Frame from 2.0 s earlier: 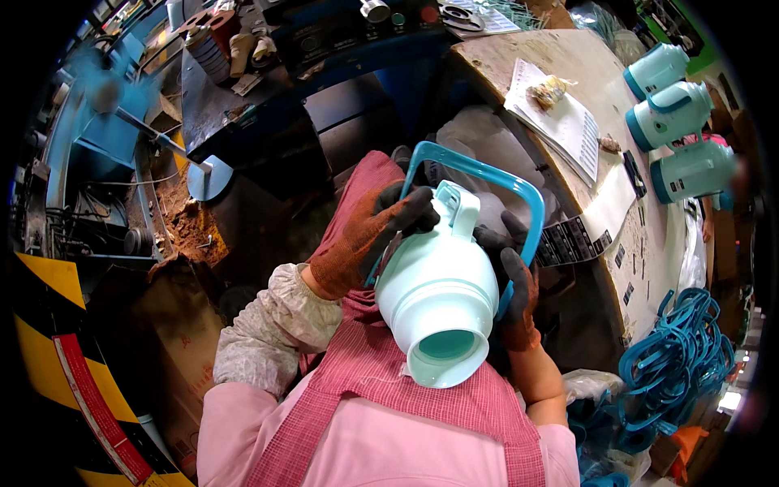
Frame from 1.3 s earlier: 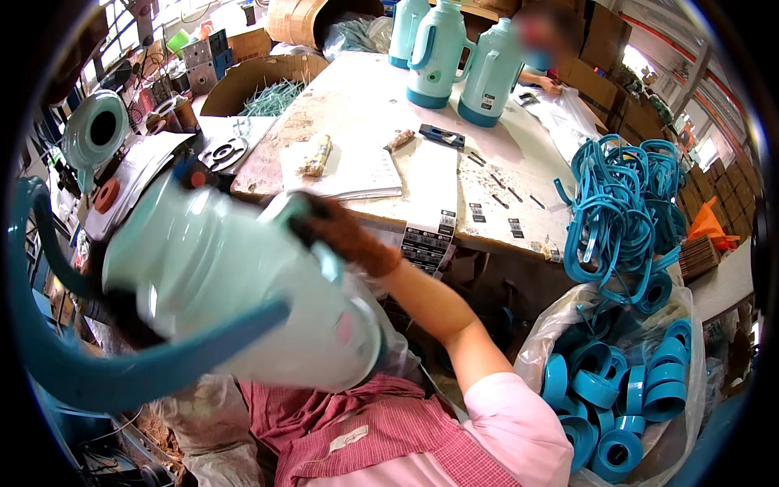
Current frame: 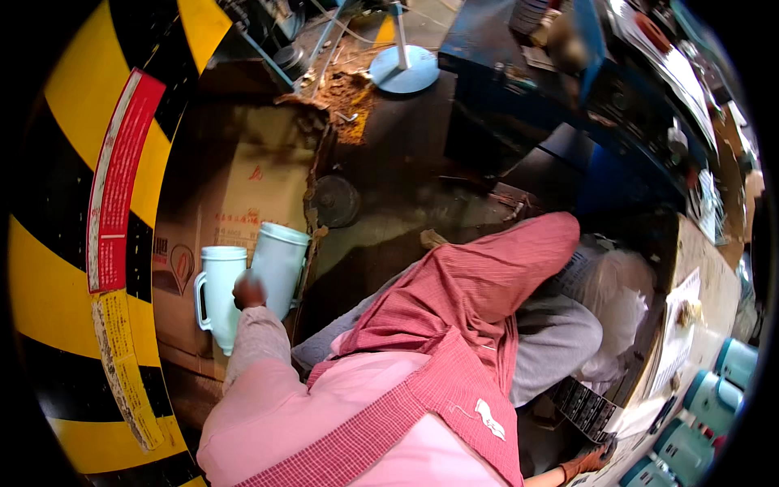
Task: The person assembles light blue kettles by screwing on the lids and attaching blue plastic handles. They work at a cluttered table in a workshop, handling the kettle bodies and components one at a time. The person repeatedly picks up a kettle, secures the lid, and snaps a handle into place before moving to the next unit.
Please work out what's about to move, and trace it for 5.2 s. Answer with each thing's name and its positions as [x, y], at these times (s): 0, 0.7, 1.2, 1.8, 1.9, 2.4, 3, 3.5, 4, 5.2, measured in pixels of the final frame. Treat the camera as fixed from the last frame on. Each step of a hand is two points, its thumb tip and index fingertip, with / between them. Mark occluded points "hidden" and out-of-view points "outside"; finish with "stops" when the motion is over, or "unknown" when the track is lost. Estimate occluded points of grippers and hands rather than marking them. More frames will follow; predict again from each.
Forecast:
light blue kettle body: [278, 265] [227, 237] [531, 200] [557, 307] [557, 306] [551, 290] [603, 311] hidden [587, 365] [589, 341]
black barcode sticker: hidden hidden [596, 379] [535, 382] [533, 379] [540, 372] hidden hidden hidden hidden
left hand: [261, 276]/[250, 270] [256, 254]/[226, 250] [431, 163]/[451, 138] [598, 312]/[607, 331] [605, 305]/[617, 327] [624, 237]/[633, 235] [612, 374]/[650, 352] unknown
right hand: [610, 444]/[616, 441] [606, 386]/[618, 374] [604, 385]/[617, 378] [536, 384]/[568, 370] [533, 382]/[564, 364] [527, 376]/[564, 364] [597, 308]/[603, 303] [601, 319]/[603, 317] [616, 330]/[618, 325] [627, 459]/[635, 441]

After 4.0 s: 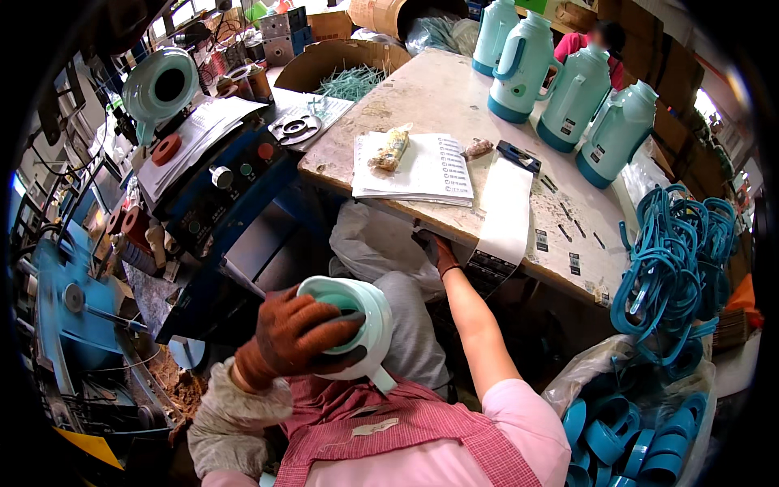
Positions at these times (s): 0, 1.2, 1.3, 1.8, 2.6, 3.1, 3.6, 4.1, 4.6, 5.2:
light blue kettle body: [351, 329] [352, 310] [354, 312] [354, 316] [341, 296] [363, 292] [363, 292] [331, 308] [322, 305] [333, 296]
small clear logo sticker: hidden hidden hidden hidden hidden hidden [445, 104] [334, 294] [328, 299] [343, 290]
left hand: [356, 344]/[356, 318] [402, 347]/[376, 269] [408, 347]/[380, 267] [406, 359]/[378, 281] [321, 280]/[296, 252] [429, 216]/[430, 199] [454, 222]/[455, 192] [308, 357]/[310, 277] [305, 357]/[308, 281] [305, 350]/[332, 296]
right hand: [425, 225]/[422, 221] [425, 304]/[410, 291] [409, 320]/[401, 283] [408, 344]/[390, 330] [475, 156]/[462, 139] [462, 150]/[463, 134] [452, 118]/[448, 105] [366, 323]/[356, 295] [363, 327]/[348, 301] [398, 311]/[387, 279]

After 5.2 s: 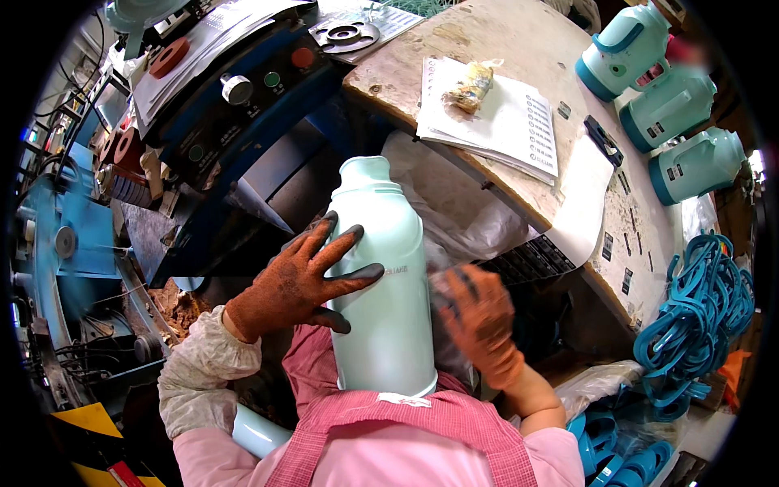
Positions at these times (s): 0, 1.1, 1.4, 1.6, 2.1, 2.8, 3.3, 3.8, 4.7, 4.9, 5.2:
light blue kettle body: [381, 280] outside hidden hidden hidden hidden outside stops
light blue kettle body: [140, 12] outside [384, 245] [388, 259] [374, 270] [374, 270] [389, 310] [394, 340] [389, 319] [390, 324] [383, 310]
round blue screw lid: hidden hidden hidden hidden hidden outside [648, 365] [408, 204] [381, 194] [382, 205] [370, 190]
left hand: [333, 334]/[379, 279] [213, 72]/[204, 64] [425, 331]/[430, 314] [440, 402]/[457, 394] [292, 117]/[285, 86] [355, 165]/[357, 131] [331, 202]/[332, 159] [363, 239]/[352, 141] [320, 294]/[319, 139] [321, 299]/[314, 151] [310, 274]/[309, 147]
right hand: [452, 302]/[451, 265] [594, 29]/outside unknown

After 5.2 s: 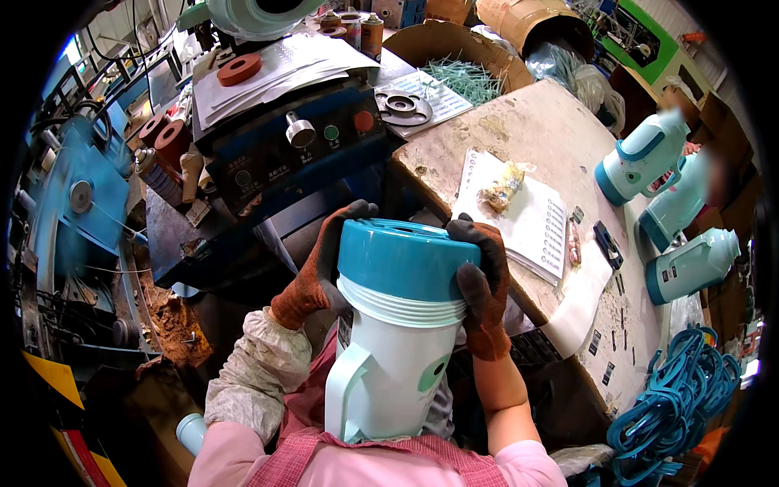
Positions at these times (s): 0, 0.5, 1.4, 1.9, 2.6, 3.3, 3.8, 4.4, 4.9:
light blue kettle body: [396, 363] [393, 388] [363, 403] [345, 372] [385, 353] [398, 440] [398, 440] [364, 454] [377, 449]
round blue screw lid: [408, 258] [425, 280] [329, 293] [303, 260] [429, 248] hidden hidden hidden hidden
blue plastic handle: hidden hidden hidden hidden [651, 479] [586, 484] [548, 323] [311, 403] [381, 372]
left hand: [338, 318]/[356, 204] [389, 361]/[415, 262] [316, 359]/[293, 279] [317, 302]/[303, 239] [369, 303]/[381, 288] [518, 409]/[570, 425] [425, 392]/[431, 334] [312, 422]/[318, 397] [299, 391]/[322, 380]
right hand: [458, 266]/[458, 230] [433, 356]/[485, 252] [395, 260]/[369, 243] [335, 233]/[335, 223] [626, 459]/[634, 456] [648, 452]/[668, 421] [490, 394]/[514, 337] [413, 403]/[411, 361] [454, 379]/[415, 363]

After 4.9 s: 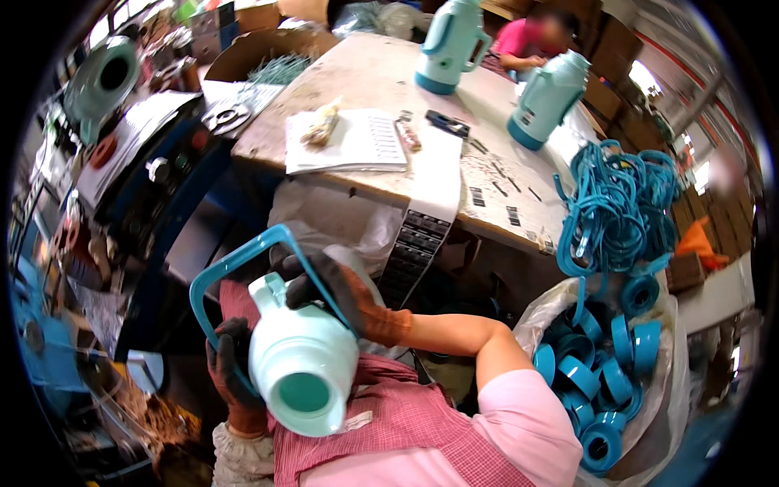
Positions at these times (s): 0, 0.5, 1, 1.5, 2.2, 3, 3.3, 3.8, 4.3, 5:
light blue kettle body: [302, 356] [215, 280] [563, 135] [542, 95] stops
round blue screw lid: hidden [354, 310] [525, 181] [518, 124] stops
blue plastic handle: [237, 257] hidden [552, 103] [523, 68] stops
strip of black labels: [430, 207] [430, 207] [430, 207] [439, 187] [475, 224] [427, 221] [424, 220] [447, 202] [442, 208] [440, 204]
blue and black bar tool: [447, 123] [447, 123] [447, 123] [447, 123] [447, 123] [447, 123] [440, 140] [454, 142] stops
left hand: [224, 341]/[238, 326] [172, 228]/[166, 208] [400, 173]/[415, 166] [423, 169]/[431, 164] [451, 251]/[452, 218] [414, 243]/[415, 233] [422, 235]/[422, 230] [448, 197]/[444, 193] [431, 220]/[418, 180] [283, 475]/[276, 477]
right hand: [322, 261]/[294, 271] [324, 206]/[314, 135] [586, 147]/[607, 143] [447, 193]/[450, 159] [510, 197]/[500, 158] [442, 166]/[430, 156] [440, 150]/[444, 130] [455, 159]/[459, 141] [440, 171]/[443, 156] [450, 144]/[449, 145]

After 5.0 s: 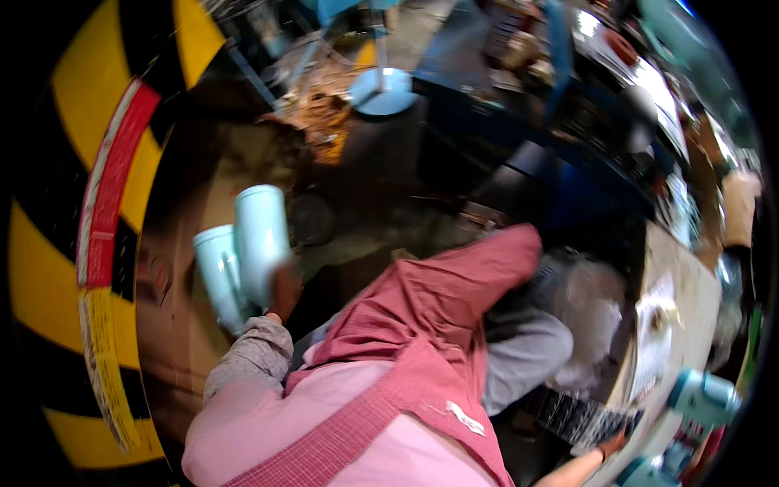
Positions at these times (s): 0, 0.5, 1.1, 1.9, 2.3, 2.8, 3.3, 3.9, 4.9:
light blue kettle body: [262, 243] [262, 247] [275, 171] [528, 334] [521, 332] [585, 303] [668, 297] [596, 443] [576, 415]
black barcode sticker: hidden hidden [563, 352] [491, 402] [490, 402] [579, 393] hidden hidden hidden
left hand: [298, 270]/[294, 261] [313, 288]/[307, 261] [254, 130]/[268, 109] [618, 232]/[611, 234] [597, 232]/[596, 230] [615, 340]/[638, 292] [709, 312]/[746, 296] [579, 439]/[637, 438] [520, 458]/[594, 438]
right hand: [629, 419]/[627, 416] [618, 430]/[627, 424] [576, 358]/[588, 347] [491, 404]/[526, 384] [487, 399]/[525, 380] [565, 354]/[572, 352] [565, 332]/[583, 335] [594, 435]/[596, 426] [538, 448]/[549, 435]

